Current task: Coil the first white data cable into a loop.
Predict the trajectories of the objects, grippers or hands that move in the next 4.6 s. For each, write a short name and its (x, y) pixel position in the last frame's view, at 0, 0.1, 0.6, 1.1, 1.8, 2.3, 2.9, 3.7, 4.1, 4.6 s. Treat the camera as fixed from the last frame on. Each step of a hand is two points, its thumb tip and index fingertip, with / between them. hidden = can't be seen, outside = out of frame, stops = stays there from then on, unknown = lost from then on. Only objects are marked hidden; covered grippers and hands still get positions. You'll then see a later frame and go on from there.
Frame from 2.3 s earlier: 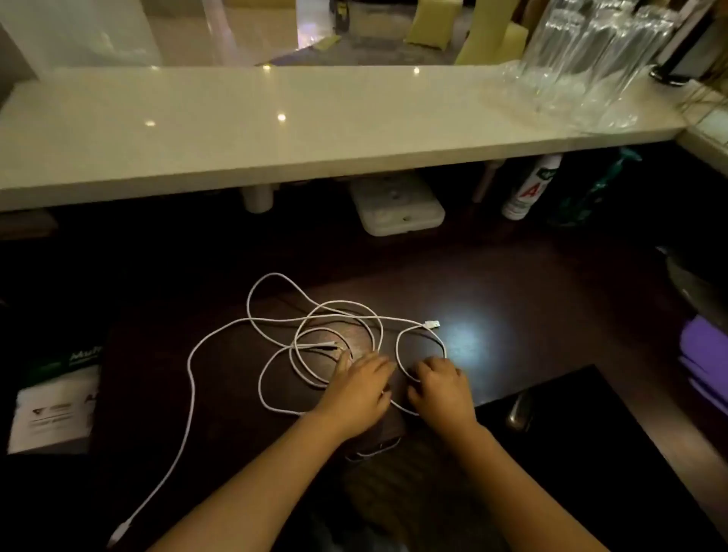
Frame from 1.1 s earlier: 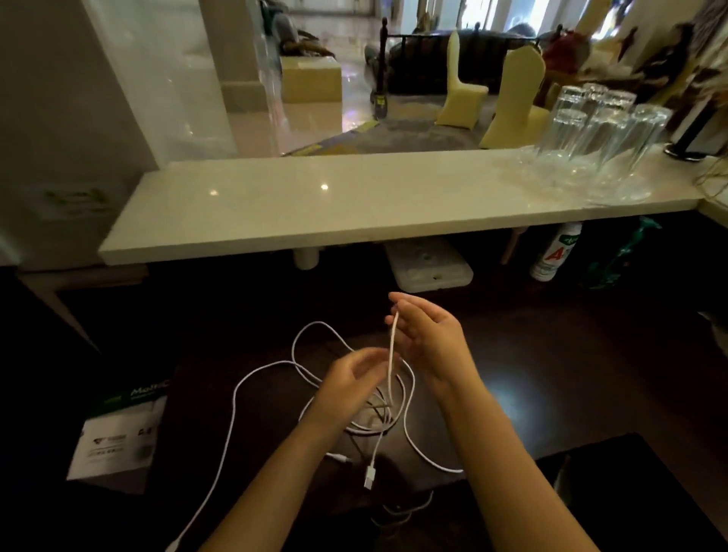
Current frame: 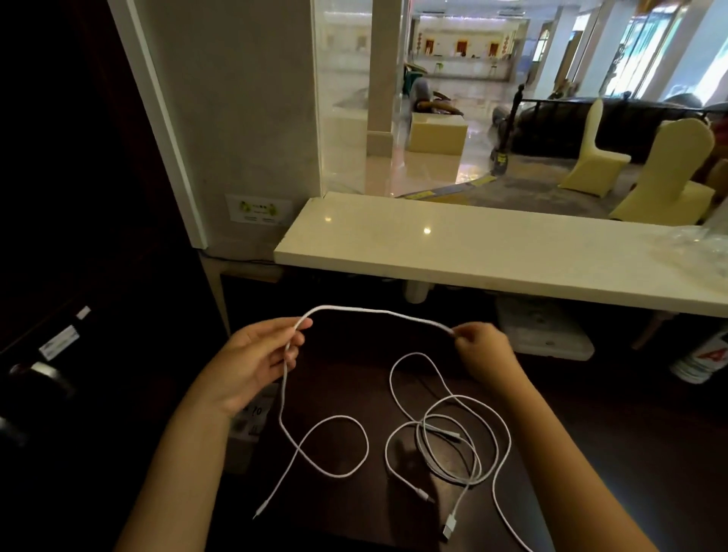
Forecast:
white USB data cable: (287, 353) (305, 348) (358, 393) (362, 398) (356, 391) (375, 378) (355, 348) (339, 355) (350, 364) (339, 378)
left hand: (294, 330)/(314, 324) (309, 324)/(325, 311) (377, 371)/(405, 365) (382, 360)/(381, 357) (365, 340)/(381, 340) (369, 345)/(395, 351) (349, 306)/(367, 307) (308, 304)/(324, 314) (328, 344)/(343, 355) (327, 343)/(346, 344)
right hand: (455, 336)/(447, 331) (436, 369)/(420, 364) (385, 339)/(379, 338) (386, 346)/(402, 351) (381, 359)/(383, 338) (419, 327)/(415, 320) (382, 360)/(350, 366) (413, 375)/(428, 390) (392, 320)/(373, 317) (332, 371)/(332, 382)

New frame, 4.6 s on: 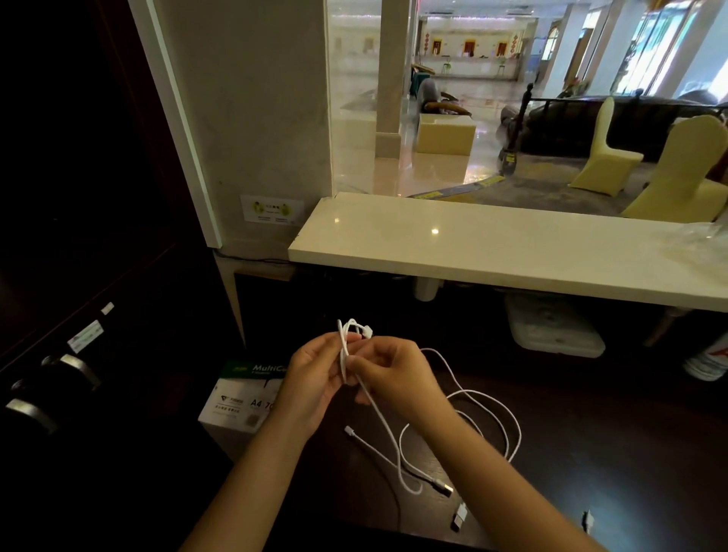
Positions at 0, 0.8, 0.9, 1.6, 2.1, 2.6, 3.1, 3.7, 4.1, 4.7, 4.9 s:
white USB data cable: (353, 370) (358, 373) (358, 371) (348, 346) (331, 351) (345, 363) (345, 358) (325, 343) (361, 359) (367, 368) (370, 370)
left hand: (343, 334)/(361, 335) (340, 343)/(350, 344) (342, 344)/(352, 343) (327, 316)/(341, 321) (301, 318)/(312, 324) (322, 348)/(339, 359) (361, 354)/(361, 348) (293, 327)/(309, 322) (328, 337)/(344, 338) (339, 346)/(354, 349) (345, 348)/(360, 352)
right hand: (348, 360)/(348, 370) (387, 321)/(361, 340) (389, 323)/(366, 340) (377, 346)/(346, 367) (414, 390)/(420, 399) (408, 315)/(390, 324) (339, 387)/(338, 384) (415, 398)/(420, 410) (427, 359)/(441, 345) (394, 381)/(407, 333) (384, 372)/(379, 361)

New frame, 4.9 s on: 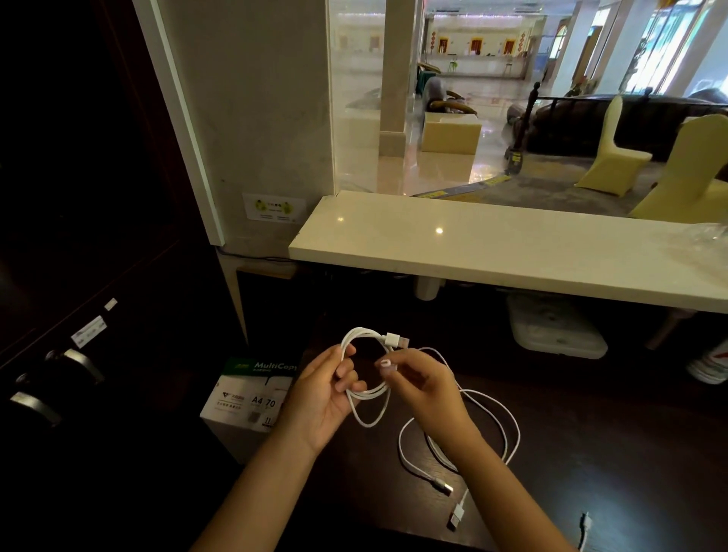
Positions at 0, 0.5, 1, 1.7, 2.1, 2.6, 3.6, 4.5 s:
white USB data cable: (366, 368) (391, 376) (393, 387) (381, 353) (382, 361) (379, 371) (376, 372) (359, 357)
left hand: (342, 346)/(357, 349) (364, 355)/(381, 366) (377, 369)/(397, 371) (347, 345)/(366, 337) (352, 347)/(369, 342) (354, 358)/(371, 354) (351, 364)/(367, 359) (332, 355)/(347, 348)
right hand: (380, 370)/(375, 359) (439, 296)/(426, 289) (404, 332)/(395, 337) (415, 331)/(405, 331) (406, 368)/(396, 376) (386, 354)/(383, 335) (394, 342)/(384, 328) (384, 366)/(374, 367)

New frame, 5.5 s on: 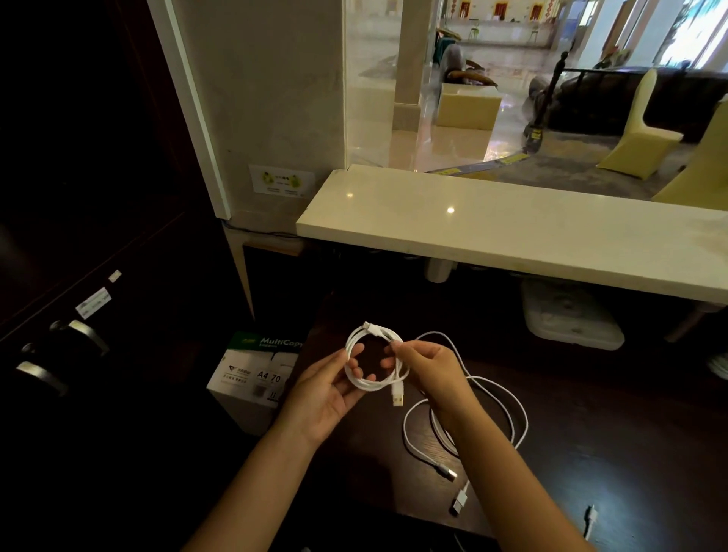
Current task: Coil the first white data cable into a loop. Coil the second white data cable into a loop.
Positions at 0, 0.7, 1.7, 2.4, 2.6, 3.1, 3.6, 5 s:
white USB data cable: (377, 357) (353, 381) (336, 377) (344, 385) stops
white USB data cable: (478, 419) (478, 419) (478, 419) (478, 419) (478, 419) (476, 422) (493, 363) (435, 409)
left hand: (349, 351)/(366, 345) (337, 380)/(342, 371) (321, 381)/(321, 373) (410, 456)/(413, 437) (435, 485)/(447, 446) (441, 467)/(442, 466) (486, 255)/(497, 247) (427, 411)/(425, 422)
right hand: (390, 345)/(381, 352) (367, 375)/(368, 372) (353, 380)/(357, 379) (464, 485)/(465, 464) (488, 537)/(494, 498) (456, 511)/(459, 496) (471, 482)/(475, 460) (615, 345)/(613, 346)

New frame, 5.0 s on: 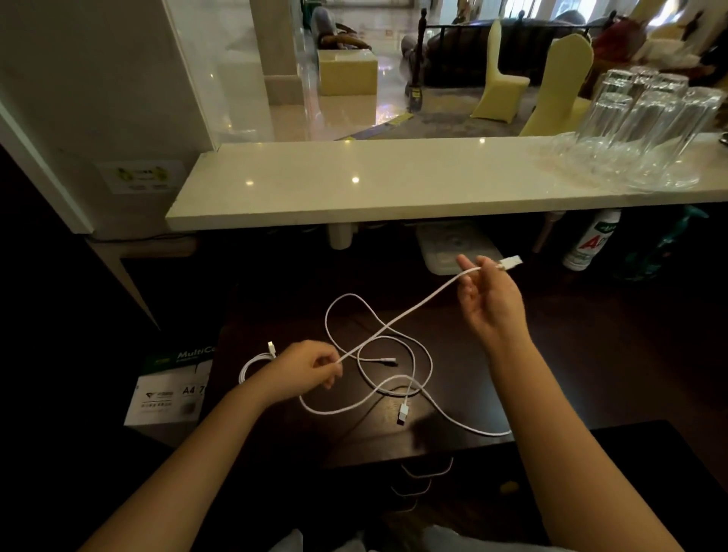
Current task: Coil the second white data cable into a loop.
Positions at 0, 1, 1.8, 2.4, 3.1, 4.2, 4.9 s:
white USB data cable: (347, 362) (362, 367) (350, 351) (355, 355) (320, 319) (297, 314) (304, 338)
left hand: (341, 366)/(341, 376) (358, 354)/(368, 352) (326, 314)/(333, 311) (332, 321)/(347, 315) (309, 283)/(325, 285) (248, 267)/(279, 244) (268, 298)/(302, 277)
right hand: (478, 261)/(475, 262) (351, 327)/(362, 313) (355, 324)/(346, 326) (355, 319)/(355, 313) (347, 291)/(340, 280) (354, 333)/(356, 353) (358, 357)/(360, 366)

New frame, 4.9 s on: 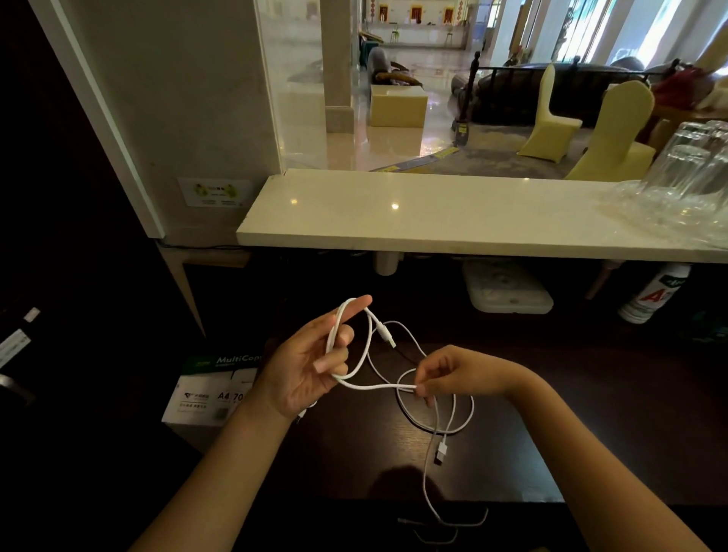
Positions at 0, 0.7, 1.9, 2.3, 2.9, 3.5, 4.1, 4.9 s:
white USB data cable: (358, 362) (360, 354) (314, 357) (338, 372) (300, 352) (320, 354) (347, 357) (345, 336)
left hand: (340, 321)/(369, 303) (348, 351)/(367, 342) (297, 323)/(328, 311) (323, 355)/(354, 349) (295, 326)/(316, 313) (293, 340)/(315, 319) (320, 341)/(334, 346) (318, 329)/(327, 329)
right hand: (410, 389)/(411, 398) (378, 324)/(360, 339) (387, 383)/(396, 393) (379, 315)/(398, 319) (324, 395)/(297, 371) (373, 357)/(356, 375) (365, 352)/(359, 352) (433, 351)/(426, 340)

